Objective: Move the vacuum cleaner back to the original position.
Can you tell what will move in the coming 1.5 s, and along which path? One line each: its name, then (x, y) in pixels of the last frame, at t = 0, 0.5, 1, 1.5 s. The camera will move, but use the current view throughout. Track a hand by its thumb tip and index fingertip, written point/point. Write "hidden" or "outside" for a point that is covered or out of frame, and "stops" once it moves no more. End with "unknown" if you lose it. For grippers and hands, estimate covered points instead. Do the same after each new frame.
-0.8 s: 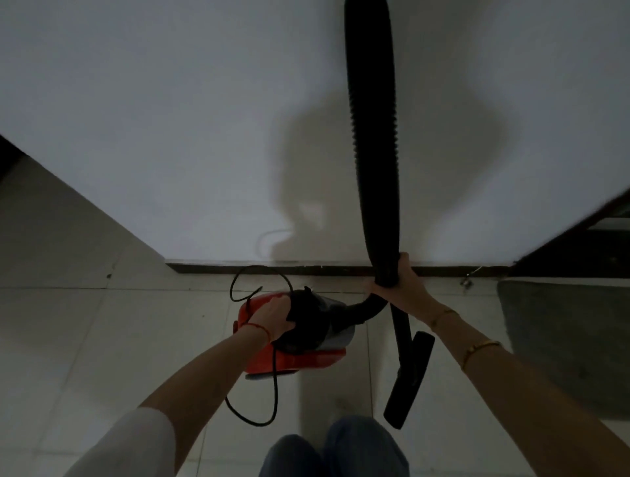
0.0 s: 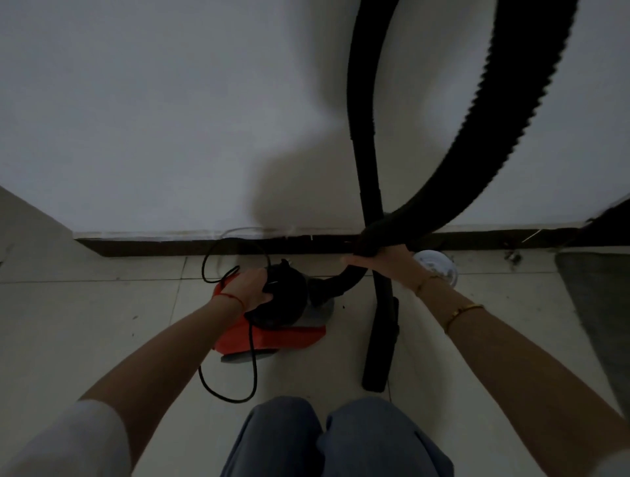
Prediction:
red and black vacuum cleaner with hose: (282, 307) (280, 309) (273, 315) (266, 308)
left hand: (270, 293)/(267, 277) (275, 290)/(265, 277) (281, 288)/(244, 289) (246, 276)/(234, 262)
right hand: (346, 264)/(362, 259) (341, 266)/(373, 232) (352, 273)/(381, 205) (364, 285)/(399, 228)

